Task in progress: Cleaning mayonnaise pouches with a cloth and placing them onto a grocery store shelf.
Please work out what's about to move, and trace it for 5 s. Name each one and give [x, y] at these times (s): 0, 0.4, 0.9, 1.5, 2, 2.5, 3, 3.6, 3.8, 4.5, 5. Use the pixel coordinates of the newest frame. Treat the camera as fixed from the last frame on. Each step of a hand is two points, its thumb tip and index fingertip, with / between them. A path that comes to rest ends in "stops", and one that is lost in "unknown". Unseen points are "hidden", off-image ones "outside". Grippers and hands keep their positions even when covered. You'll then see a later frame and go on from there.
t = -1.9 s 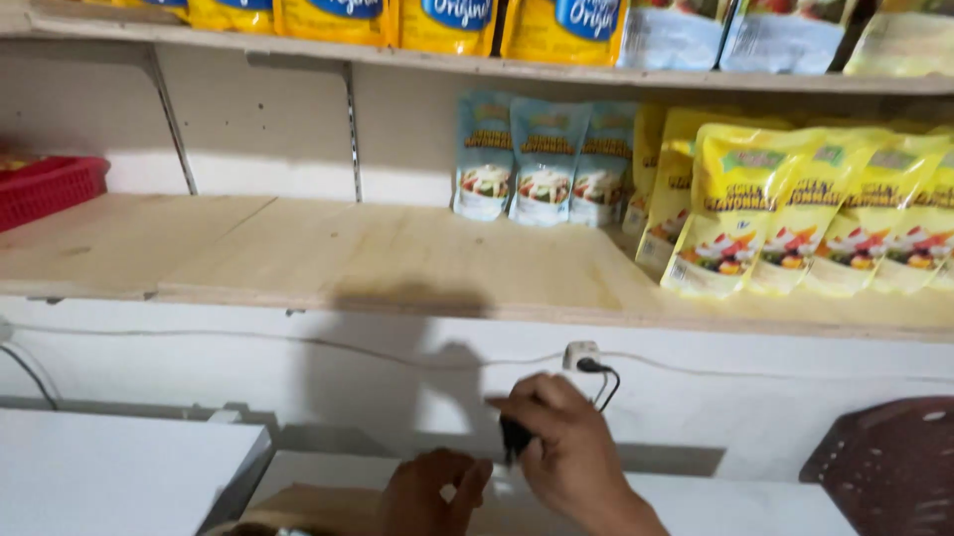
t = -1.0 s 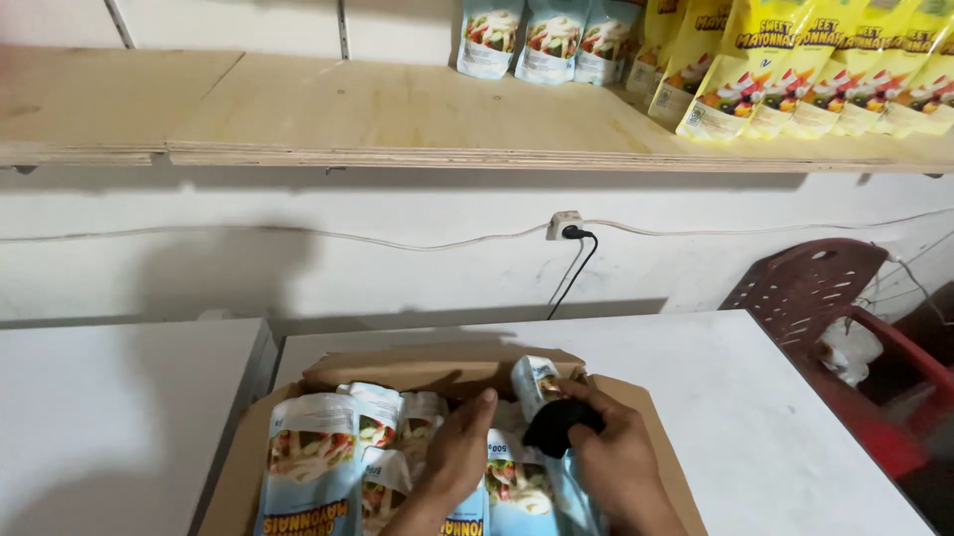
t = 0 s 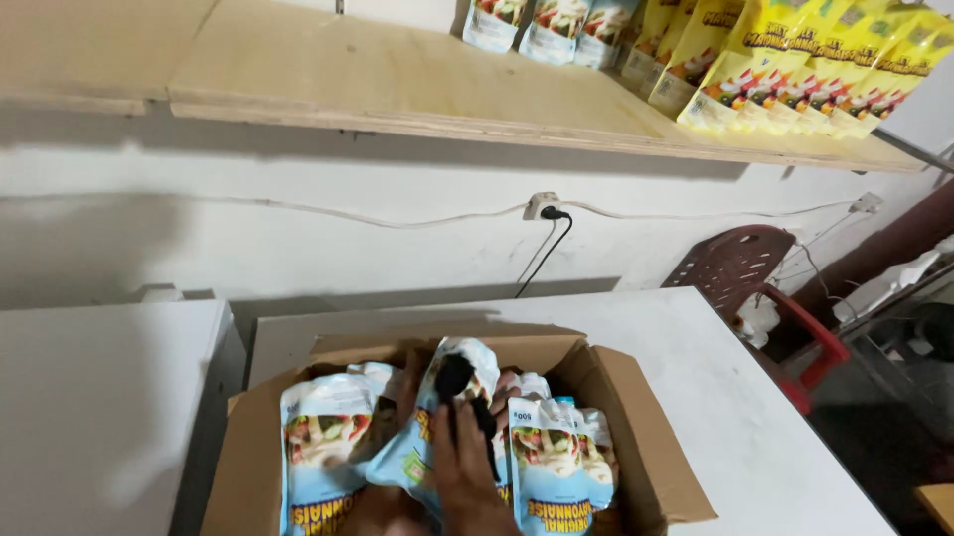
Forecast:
black cloth: [462, 390] [459, 387] [477, 405] [598, 363] [500, 399] [532, 352] [458, 387] [527, 338] [514, 356] [563, 348] [769, 150]
light blue mayonnaise pouch: [437, 424] [471, 400] [476, 397] [485, 422] [478, 415] [472, 411] [498, 385] [474, 393] [481, 395] [640, 372] [722, 248]
left hand: [484, 15]/[812, 102] [447, 319]/[522, 333] [445, 343]/[494, 351] [457, 350]/[520, 359] [445, 340]/[507, 348] [439, 340]/[486, 344] [447, 365]/[482, 358] [448, 322]/[501, 332] [440, 337]/[495, 335] [616, 370]/[560, 326] [746, 313]/[714, 268]
right hand: [437, 471]/[451, 407] [491, 487]/[489, 409] [495, 463]/[487, 424] [573, 351]/[574, 322] [512, 432]/[508, 371] [499, 414]/[476, 362] [437, 420]/[437, 367] [509, 354]/[536, 326] [472, 370]/[499, 332] [634, 312]/[588, 324] [756, 178]/[724, 134]

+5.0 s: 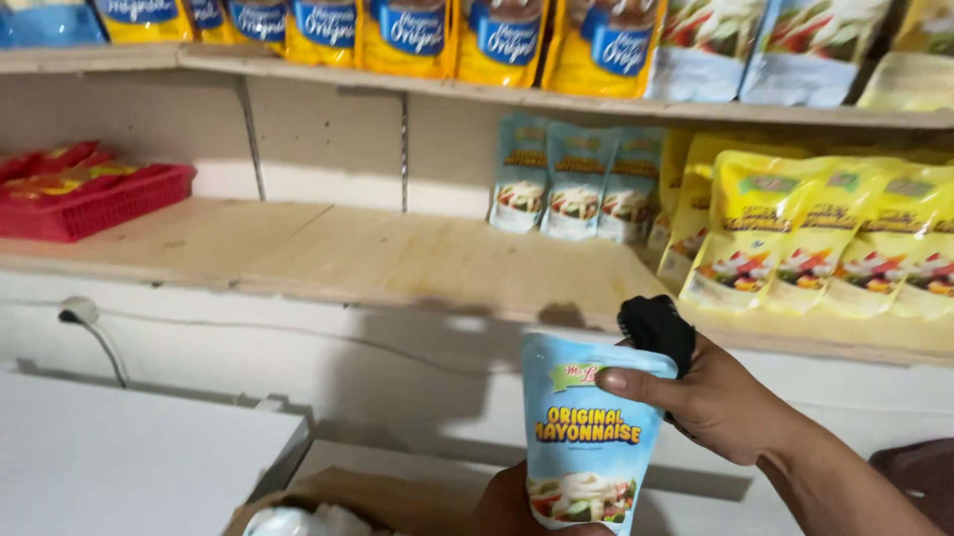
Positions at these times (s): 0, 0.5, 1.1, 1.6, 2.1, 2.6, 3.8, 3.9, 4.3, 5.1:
black cloth: [657, 333] [740, 137] [714, 292] [644, 323] [640, 324] [641, 322] outside outside [458, 503] outside
light blue mayonnaise pouch: [587, 435] [670, 250] [651, 201] [636, 196] [654, 192] [650, 194] [567, 278] stops
left hand: [614, 522]/[617, 460] [664, 302]/[659, 266] [636, 240]/[641, 215] [630, 225]/[620, 204] [652, 227]/[623, 203] [641, 245]/[614, 213] outside outside [409, 532]/outside outside
right hand: [621, 363]/[626, 315] [693, 176]/[689, 154] [695, 267]/[707, 258] [641, 319]/[635, 303] [639, 317]/[634, 302] [643, 315]/[639, 300] outside outside [441, 524]/[457, 518] outside

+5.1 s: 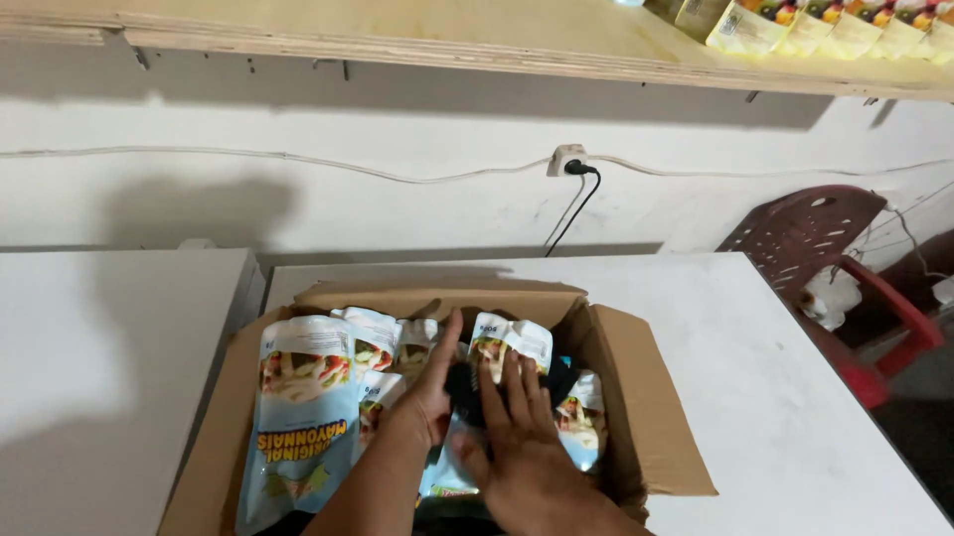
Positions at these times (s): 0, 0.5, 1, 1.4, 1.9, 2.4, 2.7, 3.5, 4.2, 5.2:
black cloth: [484, 392] [471, 403] [478, 372] [502, 383] [532, 293] [549, 324] [505, 322] [500, 404] [625, 356] [822, 133]
light blue mayonnaise pouch: [499, 380] [506, 382] [493, 394] [506, 372] [490, 394] [486, 392] [479, 391] [525, 385] [565, 337] [767, 95]
left hand: [454, 311]/[519, 350] [449, 317]/[495, 347] [442, 308]/[503, 344] [436, 302]/[514, 352] [454, 313]/[509, 353] [466, 307]/[526, 343] [451, 306]/[510, 328] [469, 301]/[533, 333] [548, 300]/[544, 294] [730, 126]/[704, 102]
right hand: [469, 425]/[486, 360] [443, 417]/[485, 343] [459, 405]/[491, 338] [535, 443]/[516, 353] [502, 331]/[523, 308] [470, 398]/[517, 340] [461, 397]/[503, 344] [525, 356]/[527, 386] [605, 289]/[582, 292] outside

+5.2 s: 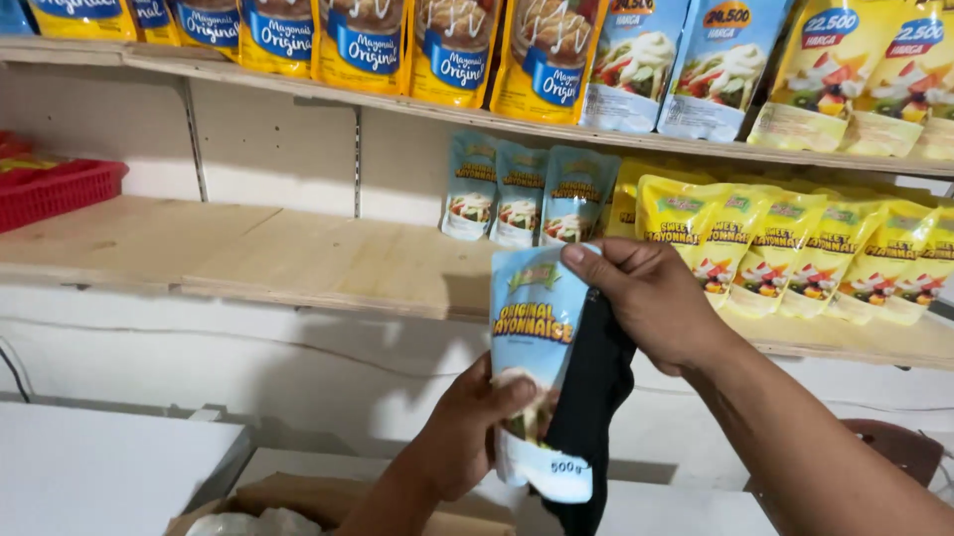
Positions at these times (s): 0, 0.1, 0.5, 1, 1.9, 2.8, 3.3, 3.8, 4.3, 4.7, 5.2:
black cloth: [590, 402] [635, 369] [642, 505] [670, 468] [624, 379] [594, 330] [592, 331] [593, 335] [513, 450] outside [400, 521]
light blue mayonnaise pouch: [537, 369] [555, 370] [542, 350] [586, 322] [525, 211] [531, 193] [525, 198] stops
left hand: [531, 386]/[540, 358] [553, 369]/[563, 345] [544, 332]/[553, 331] [594, 295]/[599, 298] [558, 223]/[549, 205] [550, 189]/[544, 179] [531, 234]/[520, 214] [543, 242]/[527, 222] [479, 463]/[470, 473] outside [348, 519]/[387, 526]
right hand: [570, 256]/[551, 270] [608, 249]/[611, 241] [626, 463]/[594, 417] [667, 414]/[658, 371] [604, 325]/[618, 325] [569, 280]/[564, 273] [568, 282]/[562, 274] [565, 279]/[560, 272] [514, 384]/[501, 393] outside [386, 500]/[392, 495]

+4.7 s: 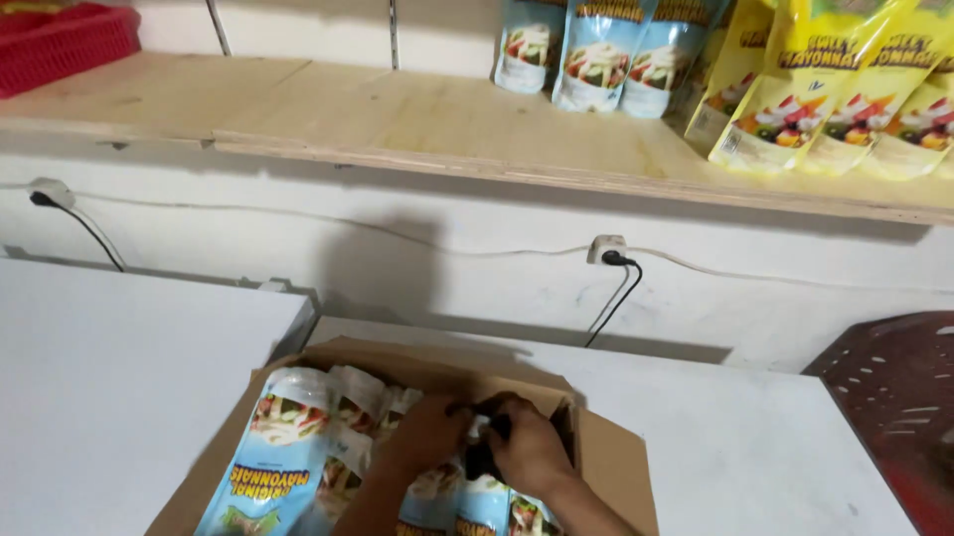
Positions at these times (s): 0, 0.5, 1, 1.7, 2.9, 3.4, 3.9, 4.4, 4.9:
black cloth: [486, 441] [479, 390] [413, 505] [427, 435] [379, 459] [377, 458] [395, 474] [473, 417] [432, 401]
light blue mayonnaise pouch: [480, 491] [433, 456] [424, 433] [413, 419] [439, 429] [444, 431] [444, 431] [461, 410] [439, 416]
left hand: [465, 420]/[465, 412] [420, 383]/[458, 392] [431, 368]/[471, 382] [423, 367]/[439, 378] [390, 405]/[424, 376] [420, 368]/[477, 386] [430, 368]/[487, 398] [422, 365]/[483, 397] [444, 364]/[472, 382]
right hand: [483, 434]/[489, 407] [464, 370]/[469, 366] [415, 433]/[457, 379] [451, 412]/[452, 372] [388, 414]/[409, 370] [379, 455]/[435, 415] [380, 476]/[443, 424] [493, 387]/[488, 377] [406, 431]/[419, 402]

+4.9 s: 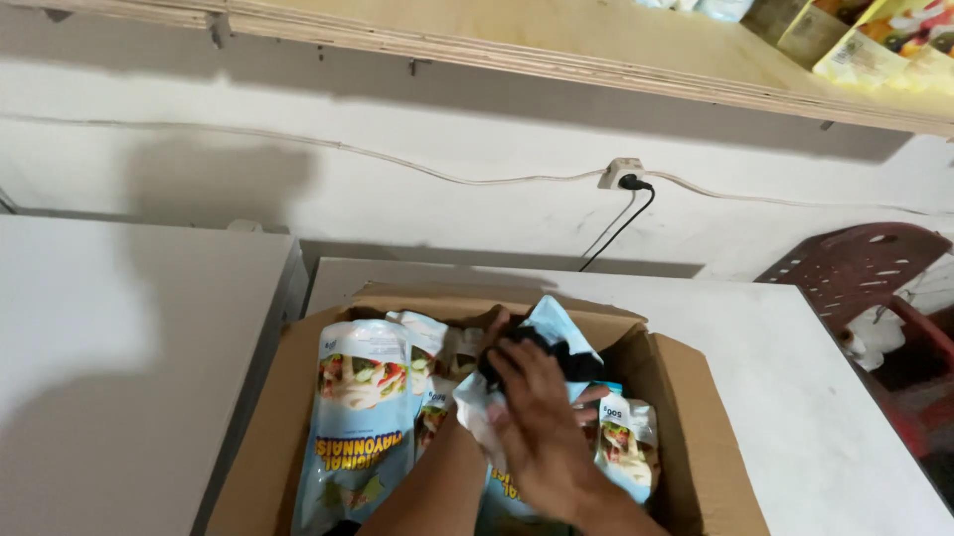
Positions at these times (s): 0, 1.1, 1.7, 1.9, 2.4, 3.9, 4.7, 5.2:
black cloth: [540, 359] [549, 368] [618, 365] [645, 363] [724, 360] outside [698, 25] [699, 20]
light blue mayonnaise pouch: [525, 372] [513, 387] [555, 433] [592, 411] [671, 414] outside outside outside
left hand: [499, 314]/[538, 331] [472, 319]/[524, 319] [547, 360]/[551, 351] [566, 358]/[536, 322] [626, 375]/[605, 381] [690, 11]/outside outside outside
right hand: [520, 395]/[518, 361] [503, 381]/[528, 351] [582, 344]/[550, 354] [615, 341]/[591, 356] [698, 372]/[686, 376] outside [687, 12]/[681, 36] [687, 6]/[681, 29]

